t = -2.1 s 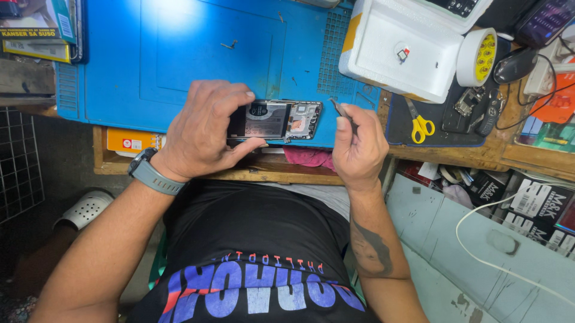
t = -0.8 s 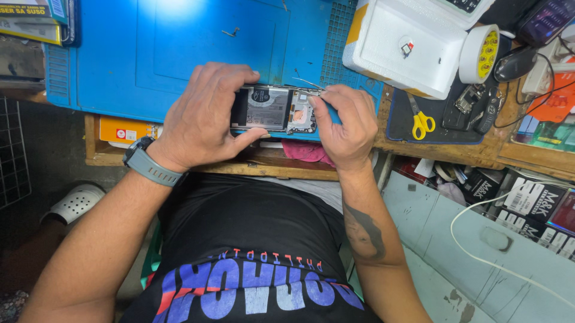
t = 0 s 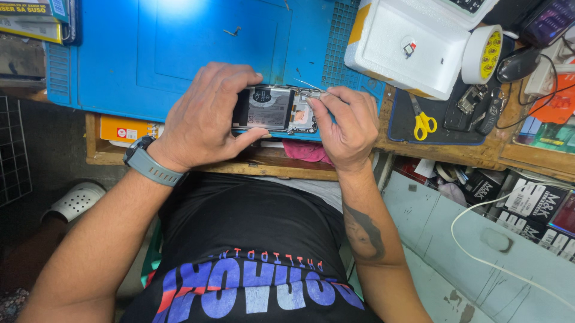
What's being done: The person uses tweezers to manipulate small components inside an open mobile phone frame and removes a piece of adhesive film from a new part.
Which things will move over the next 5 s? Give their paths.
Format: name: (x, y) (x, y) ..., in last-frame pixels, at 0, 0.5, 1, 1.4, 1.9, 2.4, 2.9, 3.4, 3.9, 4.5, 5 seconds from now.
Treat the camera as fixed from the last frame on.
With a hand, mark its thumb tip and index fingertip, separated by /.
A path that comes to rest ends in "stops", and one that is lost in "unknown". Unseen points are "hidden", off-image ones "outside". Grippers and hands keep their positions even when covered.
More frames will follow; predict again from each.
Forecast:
curved metal tweezers: (325, 92) (325, 93) (325, 93) (326, 93) (326, 92) (329, 92) (326, 91) (326, 92) (337, 84) (319, 111) (315, 103)
left hand: (266, 134)/(255, 77) (267, 134)/(256, 79) (264, 135)/(256, 79) (266, 134)/(257, 79) (266, 134)/(257, 79) (266, 134)/(257, 79) (267, 134)/(258, 81) (266, 134)/(258, 81) (265, 136)/(259, 89) (262, 136)/(259, 109) (263, 137)/(258, 110)
right hand: (311, 101)/(323, 99) (310, 102)/(322, 98) (311, 102)/(324, 100) (310, 102)/(322, 99) (310, 101)/(322, 99) (316, 99)/(326, 96) (313, 98)/(323, 95) (313, 100)/(323, 97) (334, 90)/(340, 88) (319, 110)/(303, 96) (317, 109)/(297, 99)

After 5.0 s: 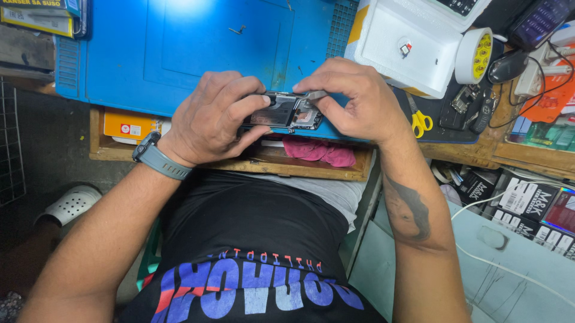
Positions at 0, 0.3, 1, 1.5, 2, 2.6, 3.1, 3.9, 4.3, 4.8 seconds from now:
curved metal tweezers: (318, 94) (315, 93) (316, 81) (305, 80) (315, 80) (322, 92) (326, 95) (328, 94) (331, 93) (327, 95)
right hand: (320, 100)/(301, 91) (319, 99)/(299, 90) (309, 89)/(301, 79) (302, 89)/(298, 81) (316, 89)/(302, 80) (323, 100)/(300, 89) (325, 108)/(298, 92) (315, 107)/(295, 81) (322, 103)/(308, 86) (315, 105)/(297, 88)

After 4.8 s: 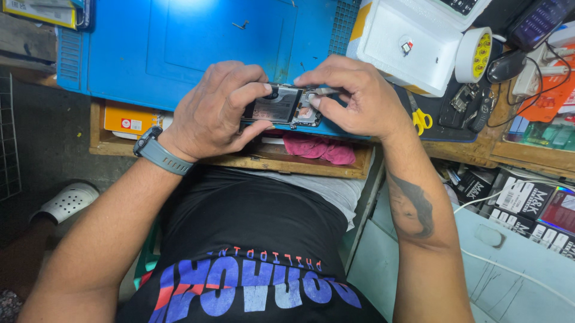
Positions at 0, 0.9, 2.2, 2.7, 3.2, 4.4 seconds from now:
open mobile phone frame: (272, 103) (273, 102) (271, 101) (275, 102) (275, 104) (256, 101)
curved metal tweezers: (329, 91) (334, 85) (314, 102) (347, 103) (351, 111) (334, 80)
left hand: (271, 125)/(263, 86) (270, 125)/(264, 82) (269, 126)/(271, 70) (271, 125)/(283, 73) (272, 123)/(288, 77) (252, 122)/(256, 65)
right hand: (317, 101)/(300, 83) (322, 98)/(311, 64) (294, 119)/(303, 81) (309, 122)/(340, 74) (317, 131)/(348, 87) (333, 84)/(339, 76)

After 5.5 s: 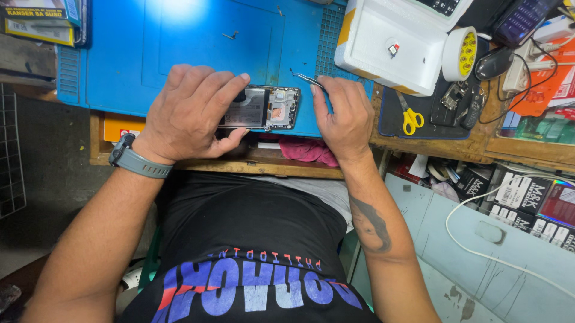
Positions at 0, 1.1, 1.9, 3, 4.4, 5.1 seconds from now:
curved metal tweezers: (319, 85) (322, 85) hidden (321, 96) (319, 123) hidden
tiny dark phone component: (291, 70) (291, 70) hidden (286, 78) (292, 127) (287, 114)
left hand: (244, 128)/(243, 74) (245, 129)/(231, 66) (243, 128)/(230, 67) (255, 117)/(242, 72) (290, 141)/(294, 133) (279, 126)/(282, 104)

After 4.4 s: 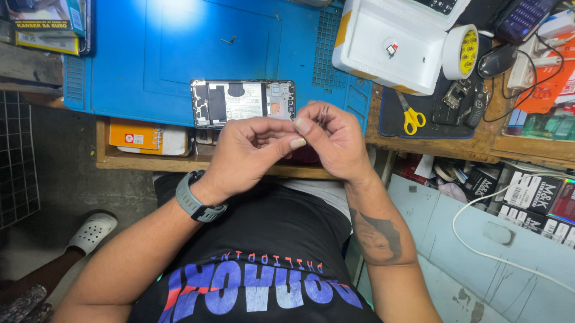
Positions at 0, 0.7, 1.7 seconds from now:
curved metal tweezers: (322, 121) hidden (321, 169)
tiny dark phone component: (296, 126) (291, 113) (285, 167)
left hand: (294, 140)/(297, 132) (283, 125)/(285, 104) (277, 173)/(282, 164)
right hand: (303, 122)/(300, 124) (306, 116)/(302, 107) (289, 167)/(290, 160)

